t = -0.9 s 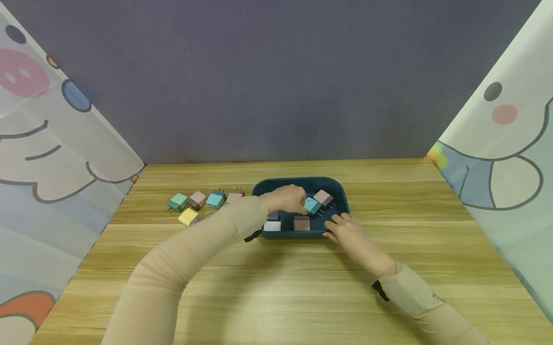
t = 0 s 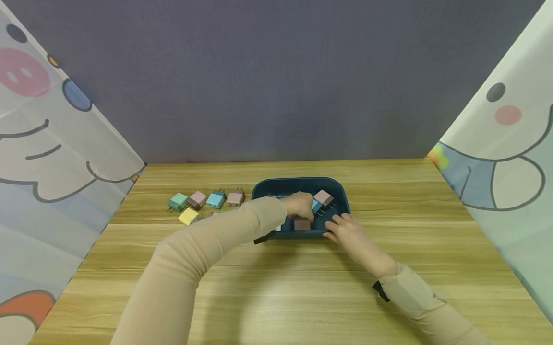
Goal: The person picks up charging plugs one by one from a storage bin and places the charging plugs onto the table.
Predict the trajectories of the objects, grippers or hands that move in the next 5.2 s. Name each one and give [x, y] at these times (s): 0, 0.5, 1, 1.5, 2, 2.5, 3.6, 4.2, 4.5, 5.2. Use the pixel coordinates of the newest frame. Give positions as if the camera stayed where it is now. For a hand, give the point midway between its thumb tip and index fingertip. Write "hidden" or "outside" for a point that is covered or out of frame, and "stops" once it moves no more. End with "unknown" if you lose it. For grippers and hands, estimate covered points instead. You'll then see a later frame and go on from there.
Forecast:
pink charging plug: [302, 224] [302, 224] [303, 225] [302, 225] [300, 223] [297, 219] [288, 211] [276, 211] [271, 212] [252, 208]
left hand: [310, 222] [309, 221] [314, 222] [314, 222] [311, 216] [308, 214] [299, 205] [287, 207] [281, 209] [258, 205]

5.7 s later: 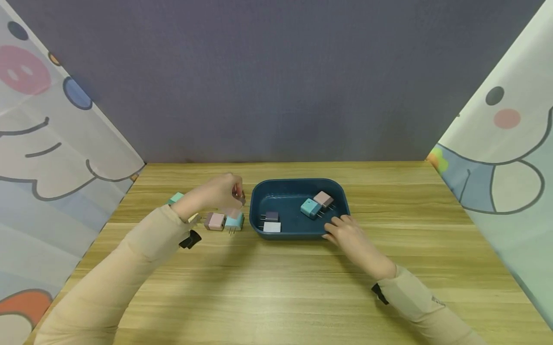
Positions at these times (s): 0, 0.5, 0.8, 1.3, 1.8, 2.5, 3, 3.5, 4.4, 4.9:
pink charging plug: [231, 209] [210, 210] [201, 210] [187, 210] [176, 211] [165, 215] [165, 220] stops
left hand: [235, 203] [214, 203] [204, 205] [187, 205] [176, 207] [165, 212] [164, 217] stops

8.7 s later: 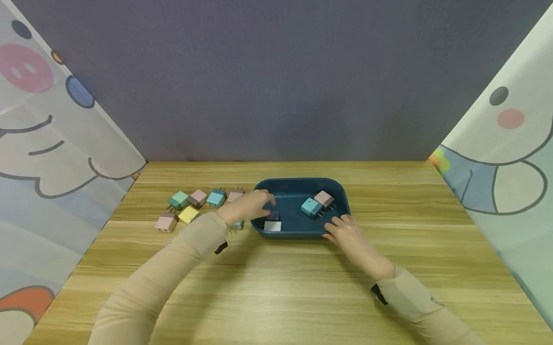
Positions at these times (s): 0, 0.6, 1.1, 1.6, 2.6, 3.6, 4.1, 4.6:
dark purple charging plug: [273, 216] [273, 215] [274, 215] [275, 214] [275, 210] [267, 204] [260, 202] [252, 203]
left hand: [272, 212] [274, 217] [274, 218] [276, 219] [277, 215] [270, 209] [263, 207] [255, 208]

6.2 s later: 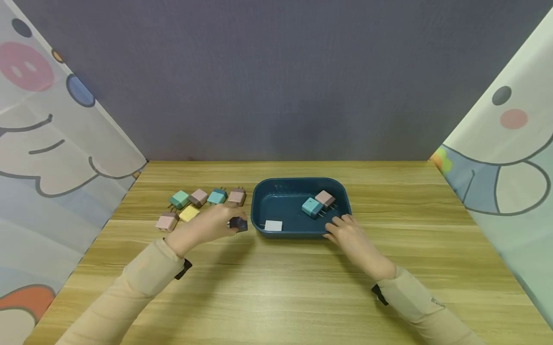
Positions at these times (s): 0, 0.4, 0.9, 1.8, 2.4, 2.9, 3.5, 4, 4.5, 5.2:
dark purple charging plug: [239, 224] [238, 231] [234, 238] [234, 243] stops
left hand: [239, 230] [237, 237] [234, 244] [232, 250] [231, 252] [231, 252] [234, 246] [238, 239] [249, 230] [258, 223]

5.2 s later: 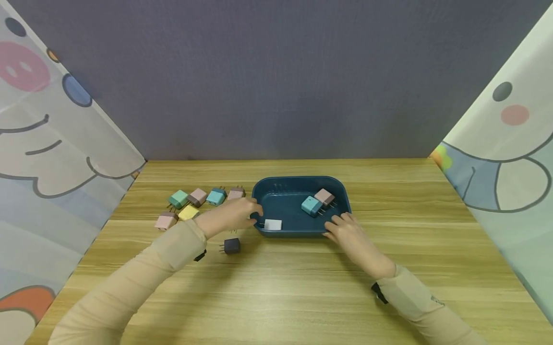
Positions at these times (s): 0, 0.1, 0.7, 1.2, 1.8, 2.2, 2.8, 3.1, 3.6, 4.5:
left hand: [257, 223] [258, 223] [271, 225] [276, 228] [279, 230] [278, 229] [278, 229] [277, 230] [277, 229] [280, 223]

